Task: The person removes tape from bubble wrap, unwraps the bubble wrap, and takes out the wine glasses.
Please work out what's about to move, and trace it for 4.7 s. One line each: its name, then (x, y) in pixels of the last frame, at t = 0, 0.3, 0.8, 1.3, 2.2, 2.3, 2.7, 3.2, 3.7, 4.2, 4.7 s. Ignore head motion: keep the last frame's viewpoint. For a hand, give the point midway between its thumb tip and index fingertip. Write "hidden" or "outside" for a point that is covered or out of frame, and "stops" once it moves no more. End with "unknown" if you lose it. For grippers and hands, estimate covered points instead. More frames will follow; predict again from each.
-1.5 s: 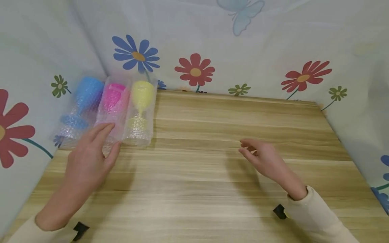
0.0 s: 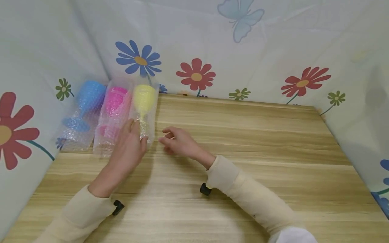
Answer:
yellow plastic wine glass: (143, 107) (146, 106) (152, 114) (160, 120) (171, 125) (172, 125) (173, 125) (173, 125) (172, 125) stops
clear bubble wrap sheet: (143, 114) (145, 114) (151, 120) (159, 128) (170, 134) stops
left hand: (141, 129) (145, 128) (150, 135) (160, 137) (170, 141) (171, 141) (174, 143) (175, 145) (174, 143) (169, 140) (169, 135)
right hand: (158, 134) (153, 128) (163, 133) (167, 141) (177, 142) (179, 142) (179, 139) (173, 137) stops

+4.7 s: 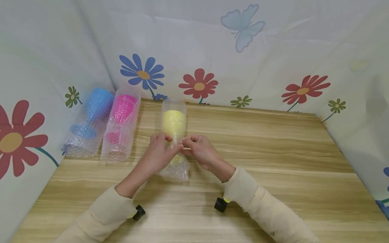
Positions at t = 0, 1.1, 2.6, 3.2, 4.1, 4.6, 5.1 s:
left hand: (173, 142) (166, 144) (165, 144) (165, 144) (167, 135) stops
right hand: (177, 142) (186, 142) (205, 151) (194, 134) (181, 128) (176, 121) (176, 123)

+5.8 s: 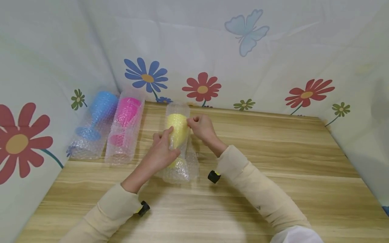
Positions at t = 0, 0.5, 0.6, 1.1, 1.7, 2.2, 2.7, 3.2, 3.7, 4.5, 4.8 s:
clear bubble wrap sheet: (178, 143) (175, 143) (176, 144) (179, 152) (176, 152) (176, 153) (178, 153) (178, 154) (178, 153) (189, 153) (194, 152)
small strip of tape: (188, 124) (191, 129) (192, 129) (198, 134) (198, 134) (205, 134) (217, 141) hidden hidden hidden hidden
left hand: (172, 137) (173, 132) (172, 132) (175, 132) (176, 135) (173, 135) (173, 135) (173, 135) (173, 135) (186, 136) (184, 136)
right hand: (185, 124) (184, 122) (184, 122) (190, 126) (190, 125) (199, 124) (213, 132) (195, 148) (194, 155) (203, 150) (208, 150)

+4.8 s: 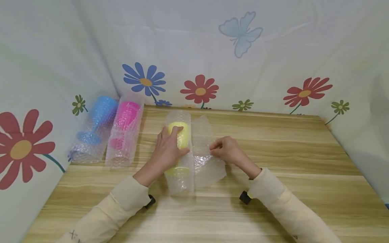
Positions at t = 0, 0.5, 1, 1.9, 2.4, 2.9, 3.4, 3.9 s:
clear bubble wrap sheet: (193, 153) (196, 152) (200, 151) (204, 153) (212, 154) stops
right hand: (207, 151) (214, 150) (219, 152) (224, 151) (234, 151) (238, 149) stops

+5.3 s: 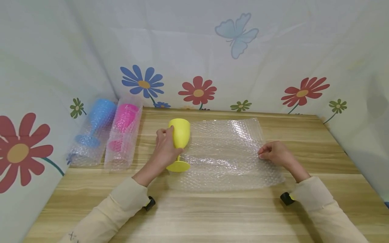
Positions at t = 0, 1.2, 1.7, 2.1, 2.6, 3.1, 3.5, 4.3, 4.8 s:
yellow plastic wine glass: (179, 142) (178, 143) (178, 143) (178, 143) (175, 137) (173, 127) (167, 113) (161, 96) (160, 94)
left hand: (174, 137) (174, 132) (175, 129) (177, 129) (169, 124) (165, 115) (161, 105) (154, 90) (155, 90)

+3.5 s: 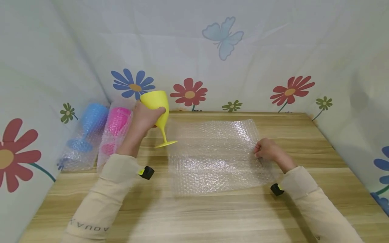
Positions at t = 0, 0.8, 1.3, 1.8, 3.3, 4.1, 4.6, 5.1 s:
yellow plastic wine glass: (159, 115) (152, 99) (151, 97) (151, 98) (154, 104) stops
clear bubble wrap sheet: (218, 157) (218, 157) (219, 156) (218, 156) (220, 156) (254, 151) (271, 147) (287, 143)
left hand: (153, 107) (144, 92) (146, 92) (146, 95) (150, 101) stops
right hand: (250, 154) (251, 154) (251, 154) (251, 154) (252, 154) (287, 143) unknown

